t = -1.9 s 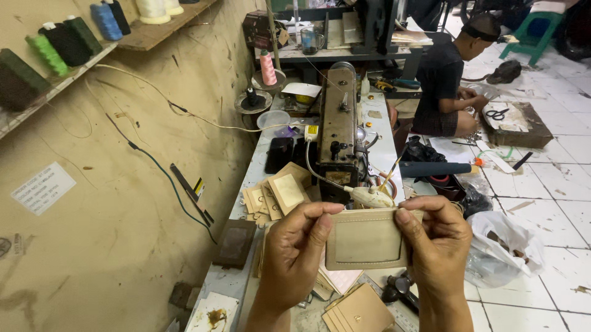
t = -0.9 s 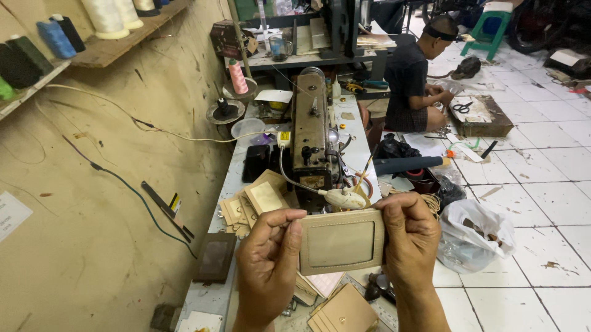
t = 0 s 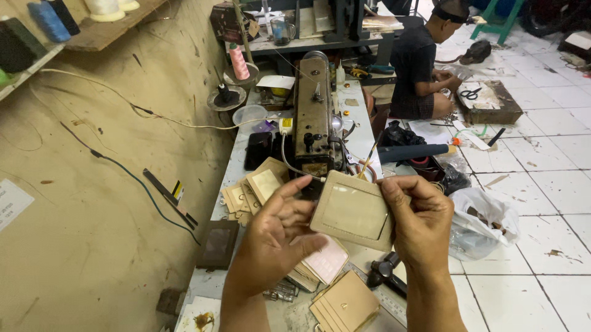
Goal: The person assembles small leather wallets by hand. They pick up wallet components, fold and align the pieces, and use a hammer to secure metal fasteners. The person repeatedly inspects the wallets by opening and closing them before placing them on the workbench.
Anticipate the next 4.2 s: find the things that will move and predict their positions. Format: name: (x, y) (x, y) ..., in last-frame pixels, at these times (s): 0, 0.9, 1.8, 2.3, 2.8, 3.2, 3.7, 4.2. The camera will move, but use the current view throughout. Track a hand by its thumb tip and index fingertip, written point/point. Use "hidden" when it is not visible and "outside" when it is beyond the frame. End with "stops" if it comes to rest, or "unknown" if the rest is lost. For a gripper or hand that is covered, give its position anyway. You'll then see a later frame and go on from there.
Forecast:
beige card holder with window: (355, 211) (352, 206) (256, 249) (247, 175) (259, 187) stops
tan folding wallet with metal ring: (346, 304) (346, 304) (346, 304) (346, 304) (346, 304) (350, 301) (357, 297) (343, 327)
left hand: (326, 243)/(309, 180) (345, 220)/(325, 172) (236, 250)/(237, 239) (237, 184)/(228, 172) (282, 236)/(279, 224) (348, 313)/(341, 284) (363, 316)/(352, 269) outside/(348, 321)
right hand: (386, 182)/(383, 186) (387, 184)/(385, 187) (323, 251)/(316, 226) (337, 245)/(330, 220) (341, 245)/(332, 220) (358, 269)/(353, 237) (378, 291)/(373, 285) outside/(361, 326)

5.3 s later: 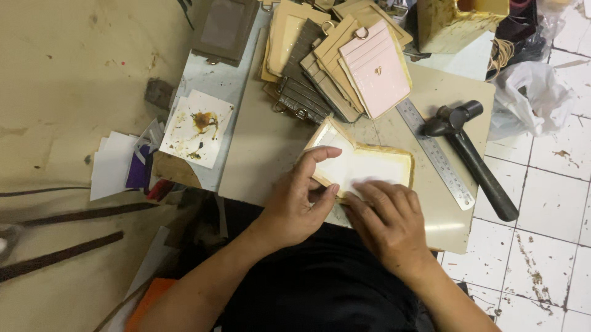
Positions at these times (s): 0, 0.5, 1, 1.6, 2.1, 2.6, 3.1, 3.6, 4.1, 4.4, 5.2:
tan folding wallet with metal ring: (358, 166) (339, 161) (335, 159) (331, 161) (348, 160) (354, 156) (379, 169) (465, 235) outside outside outside
left hand: (333, 185)/(336, 149) (324, 181)/(328, 149) (322, 181)/(323, 147) (325, 185)/(331, 152) (335, 202)/(345, 165) (338, 198)/(348, 165) (342, 194)/(336, 134) (378, 219)/(378, 189) (383, 196)/(374, 165) (385, 200)/(375, 168) (404, 212)/(398, 179)
right hand: (347, 203)/(346, 197) (341, 200)/(341, 200) (341, 199)/(343, 202) (350, 205)/(349, 198) (350, 202)/(355, 200) (360, 204)/(364, 202) (389, 194)/(388, 194) (424, 174)/(423, 180) (431, 197)/(463, 172) (442, 200)/(449, 170) (454, 188)/(444, 187)

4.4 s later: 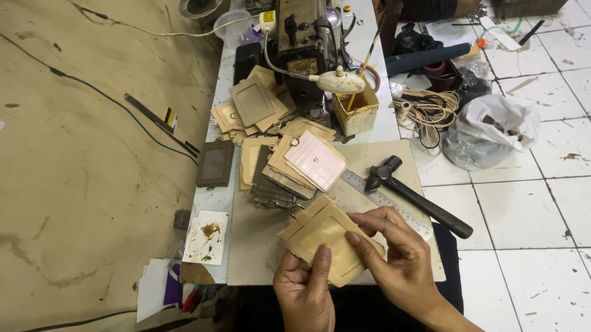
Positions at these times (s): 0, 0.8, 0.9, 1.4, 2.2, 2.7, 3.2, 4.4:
tan folding wallet with metal ring: (331, 241) (340, 247) (340, 247) (344, 250) (325, 239) (325, 240) (340, 243) (335, 241)
left hand: (325, 249)/(316, 229) (338, 254)/(332, 232) (338, 253)/(333, 232) (340, 254)/(338, 235) (320, 247)/(316, 229) (323, 249)/(316, 233) (336, 249)/(335, 228) (329, 242)/(330, 223)
right hand: (351, 237)/(347, 216) (355, 226)/(352, 227) (356, 227)/(354, 228) (359, 224)/(358, 229) (355, 248)/(361, 230) (359, 247)/(360, 242) (368, 234)/(369, 239) (387, 212)/(371, 217)

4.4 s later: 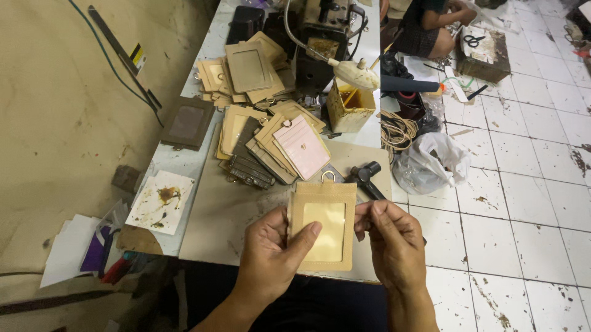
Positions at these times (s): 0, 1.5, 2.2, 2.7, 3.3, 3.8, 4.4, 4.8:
tan folding wallet with metal ring: (323, 227) (325, 232) (323, 228) (313, 226) (319, 246) (328, 256) (330, 251) (338, 264)
left hand: (318, 226)/(320, 208) (320, 232)/(321, 221) (320, 232)/(321, 214) (308, 221)/(300, 222) (326, 234)/(316, 232) (336, 249)/(316, 222) (335, 241)/(329, 226) (341, 250)/(343, 227)
right hand: (376, 209)/(357, 211) (360, 227)/(353, 229) (352, 230)/(355, 221) (339, 231)/(338, 246) (346, 235)/(346, 223) (335, 225)/(335, 237) (361, 219)/(346, 228) (350, 234)/(354, 244)

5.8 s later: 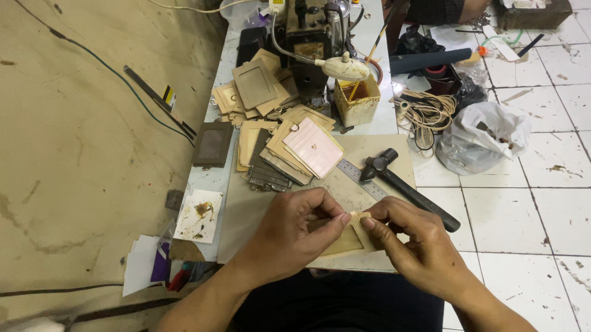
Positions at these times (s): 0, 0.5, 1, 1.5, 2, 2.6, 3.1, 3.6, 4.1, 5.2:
tan folding wallet with metal ring: (344, 235) (349, 238) (352, 248) (352, 270) (357, 268) (359, 280) (356, 281) (352, 276) (347, 271) (364, 265)
left hand: (349, 218)/(339, 226) (351, 213)/(339, 220) (361, 240)/(353, 227) (360, 253)/(354, 238) (361, 254)/(367, 247) (370, 263)/(382, 246) (364, 272)/(376, 251) (359, 263)/(368, 245) (359, 262)/(365, 246) (359, 259)/(376, 251)
right hand: (366, 224)/(367, 234) (368, 220)/(371, 230) (371, 266)/(350, 220) (382, 277)/(370, 246) (385, 244)/(380, 246) (387, 243)/(382, 242) (392, 248)/(387, 247) (390, 277)/(384, 251) (385, 265)/(385, 242) (391, 270)/(378, 241)

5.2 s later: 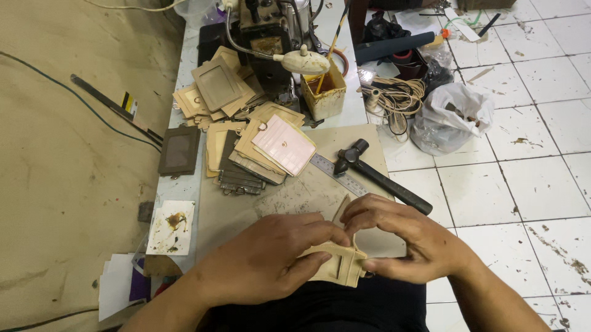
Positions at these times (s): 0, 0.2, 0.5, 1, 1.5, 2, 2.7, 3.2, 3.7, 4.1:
tan folding wallet with metal ring: (334, 262) (334, 263) (332, 261) (316, 264) (316, 261) (322, 250) (326, 253) (329, 251) stops
left hand: (329, 257)/(346, 247) (328, 257)/(349, 246) (327, 254)/(348, 245) (327, 248)/(332, 232) (329, 249)/(330, 237) (324, 242)/(331, 227) (327, 240)/(332, 227) (320, 242)/(320, 230) (325, 241)/(321, 230) (327, 239)/(322, 231)
right hand: (361, 264)/(347, 236) (364, 244)/(356, 243) (361, 240)/(354, 241) (352, 238)/(349, 230) (344, 245)/(337, 235) (349, 238)/(340, 227) (352, 236)/(335, 226) (354, 232)/(348, 238) (347, 235)/(339, 237) (347, 237)/(344, 238)

